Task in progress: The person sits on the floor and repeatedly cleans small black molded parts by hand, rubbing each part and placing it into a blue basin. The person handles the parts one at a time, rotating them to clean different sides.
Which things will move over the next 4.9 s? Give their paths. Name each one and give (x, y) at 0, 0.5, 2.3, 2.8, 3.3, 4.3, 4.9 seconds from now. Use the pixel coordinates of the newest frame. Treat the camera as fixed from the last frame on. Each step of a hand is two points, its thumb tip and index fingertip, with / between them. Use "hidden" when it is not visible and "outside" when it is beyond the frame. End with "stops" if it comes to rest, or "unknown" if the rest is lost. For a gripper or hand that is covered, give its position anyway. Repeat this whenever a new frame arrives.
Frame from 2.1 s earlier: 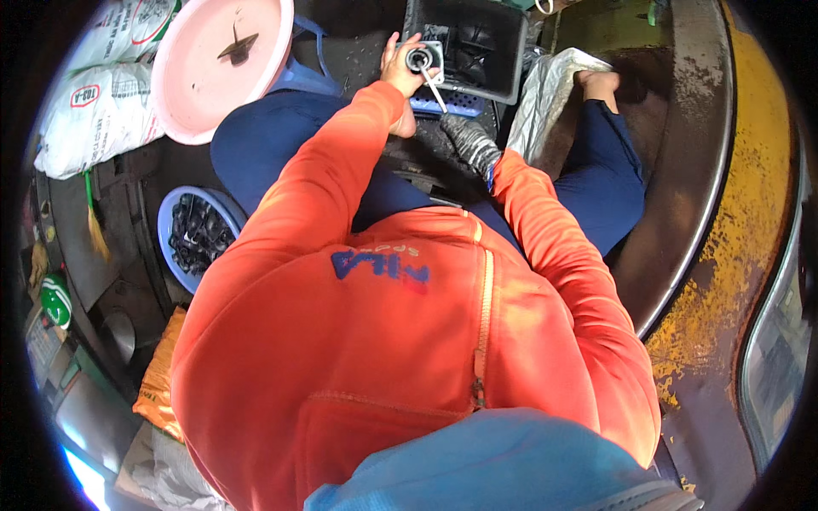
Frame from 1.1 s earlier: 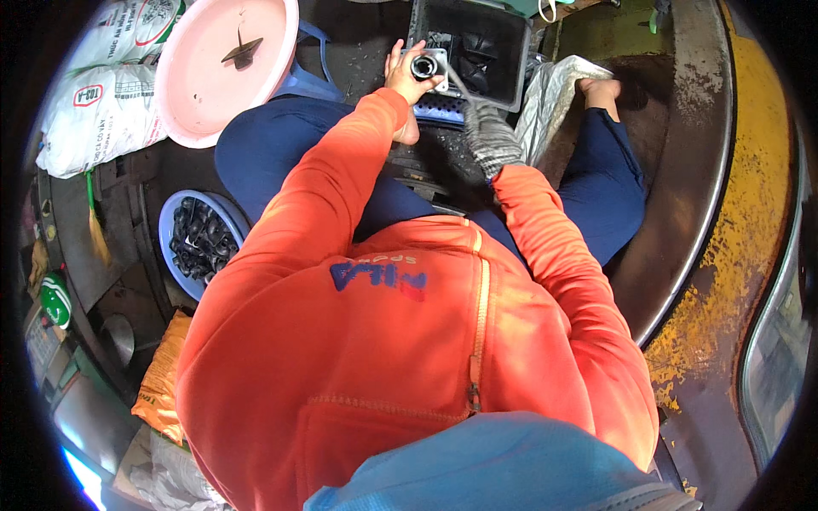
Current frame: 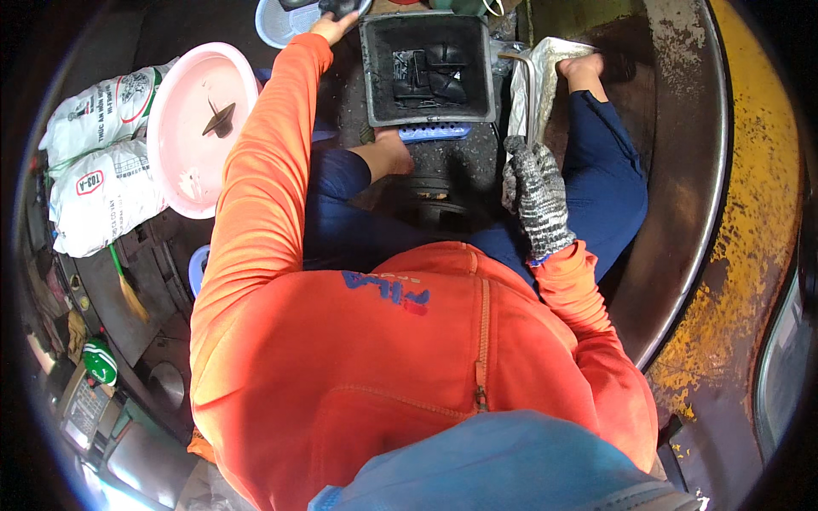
bent metal rod tool: (530, 96) (513, 84) (430, 107) (412, 115) (418, 103) (420, 107) (422, 110)
black flanged molded part: (339, 6) outside hidden hidden hidden hidden hidden
black flanged molded part: (446, 84) (447, 85) (396, 99) (396, 95) (396, 97) stops
left hand: (361, 15)/(330, 14) (443, 106)/(445, 97) (414, 107)/(392, 84) stops
right hand: (513, 150)/(507, 151) (502, 150)/(500, 124) (433, 133)/(439, 128) (432, 135)/(441, 132) (433, 137)/(441, 130) (442, 141)/(451, 139) (439, 143)/(445, 144)

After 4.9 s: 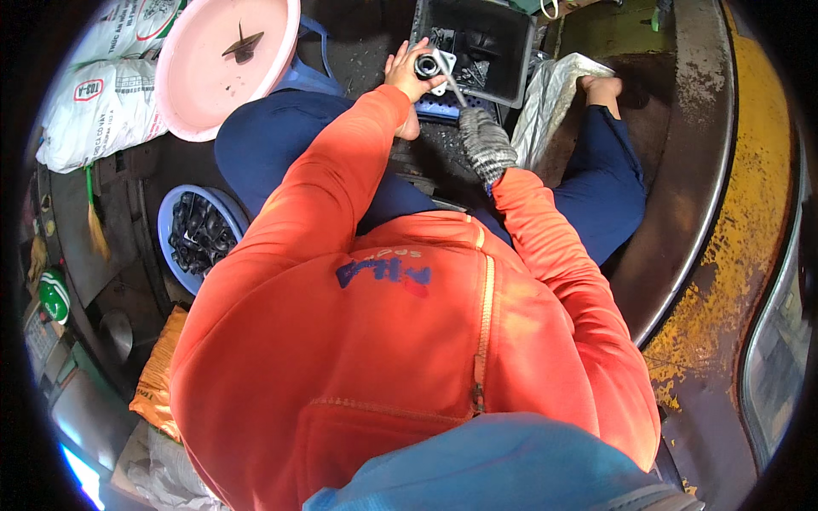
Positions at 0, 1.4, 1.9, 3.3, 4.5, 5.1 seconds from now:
bent metal rod tool: (452, 82) (486, 53) (550, 74) (456, 84) (455, 75) (458, 71)
black flanged molded part: (431, 69) (417, 46) outside hidden hidden hidden
black flanged molded part: (481, 46) (481, 46) (481, 46) (431, 67) stops
left hand: (443, 82)/(431, 53) (433, 53)/(411, 25) outside (427, 83)/(427, 50) (446, 76)/(435, 51) (446, 77)/(435, 50)
right hand: (463, 115)/(465, 120) (480, 114)/(480, 103) (544, 116)/(529, 112) (466, 128)/(463, 118) (462, 111)/(466, 110) (466, 111)/(471, 112)

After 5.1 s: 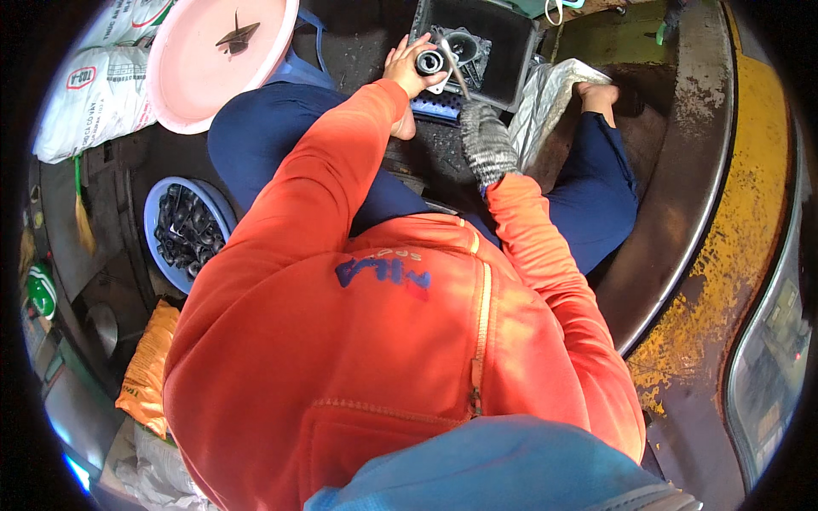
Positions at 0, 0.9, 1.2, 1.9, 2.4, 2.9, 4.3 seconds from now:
bent metal rod tool: (456, 72) (454, 80) (449, 88) (540, 84) (556, 83) (530, 84) (501, 47)
black flanged molded part: (432, 65) (431, 67) (431, 66) outside outside outside hidden
black flanged molded part: (461, 49) (461, 49) (461, 49) (461, 49) (461, 46) (476, 45) (426, 63)
left hand: (443, 76)/(434, 49) (443, 79)/(434, 47) (442, 79)/(434, 49) outside (469, 65)/(468, 62) (467, 43)/(458, 36) (440, 73)/(428, 51)
right hand: (462, 113)/(466, 113) (454, 117)/(453, 117) (455, 113)/(457, 127) (531, 135)/(526, 129) (543, 129)/(526, 131) (518, 133)/(517, 123) (478, 103)/(474, 99)

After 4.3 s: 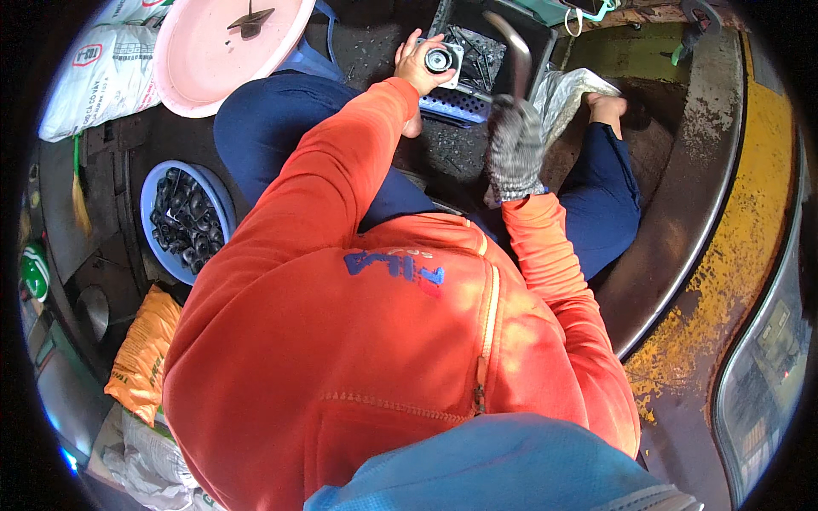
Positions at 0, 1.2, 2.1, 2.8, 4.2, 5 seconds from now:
bent metal rod tool: (520, 54) (484, 71) (454, 87) (472, 72) (563, 91) (458, 80)
black flanged molded part: (441, 63) (442, 63) (443, 64) (446, 65) outside hidden
left hand: (453, 74)/(443, 50) (453, 75)/(442, 48) (452, 78)/(443, 51) (453, 79)/(443, 52) (453, 74)/(449, 67) (423, 84)/(420, 46)
right hand: (493, 108)/(488, 103) (475, 111)/(472, 117) (462, 117)/(463, 124) (467, 118)/(472, 120) (549, 134)/(532, 140) (458, 109)/(462, 108)

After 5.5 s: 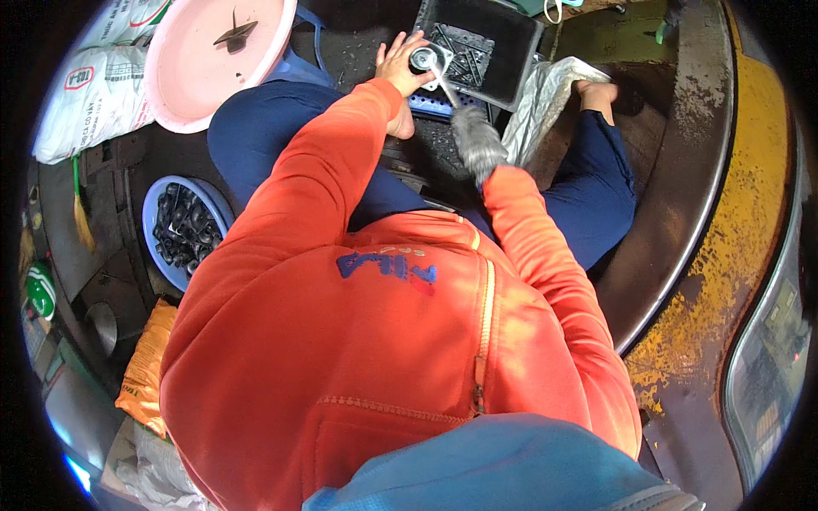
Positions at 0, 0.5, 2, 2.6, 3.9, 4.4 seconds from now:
bent metal rod tool: (445, 84) (457, 66) (453, 79) (474, 67) (449, 96) (528, 75)
black flanged molded part: (428, 63) (429, 61) (428, 63) (429, 65) (433, 71) outside
left hand: (437, 76)/(427, 45) (437, 76)/(425, 45) (438, 75)/(425, 43) (439, 78)/(426, 45) (437, 85)/(426, 51) outside
right hand: (460, 116)/(465, 119) (459, 107)/(462, 114) (458, 120)/(463, 109) (464, 109)/(467, 113) (467, 121)/(471, 119) (517, 136)/(518, 125)

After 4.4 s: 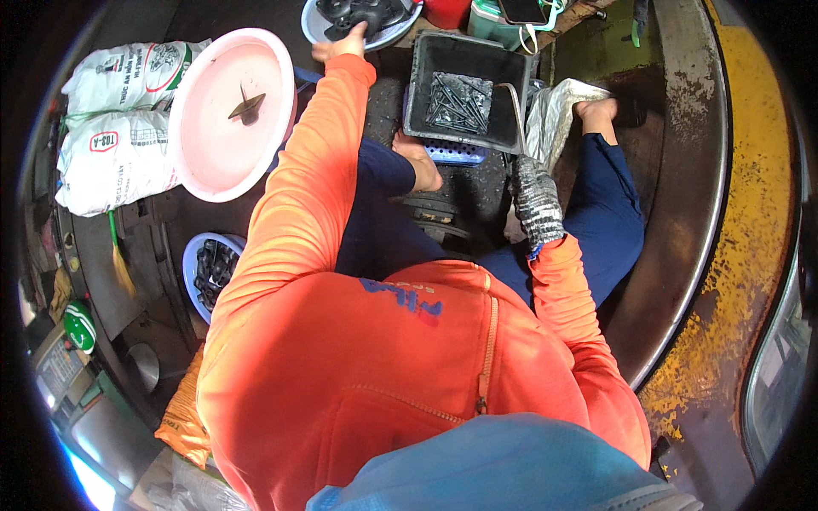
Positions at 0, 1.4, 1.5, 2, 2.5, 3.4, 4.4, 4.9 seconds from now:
black flanged molded part: (348, 26) (412, 140) (412, 140) (412, 140) (457, 112) outside outside outside
pale blue plastic colander basin: (362, 18) (431, 113) (454, 109) (486, 97) (500, 153) stops
left hand: (367, 27)/(326, 41) (387, 143)/(391, 137) (405, 134)/(409, 129) (427, 117)/(431, 112) (448, 107)/(428, 81) (543, 194)/(542, 142) (543, 243)/(580, 205) (550, 259)/(568, 227)
right hand: (518, 178)/(516, 168) (579, 19)/(584, 19) (583, 22)/(589, 23) outside (603, 65)/(607, 49) (557, 176)/(523, 139) (538, 174)/(538, 122) (500, 222)/(497, 155)

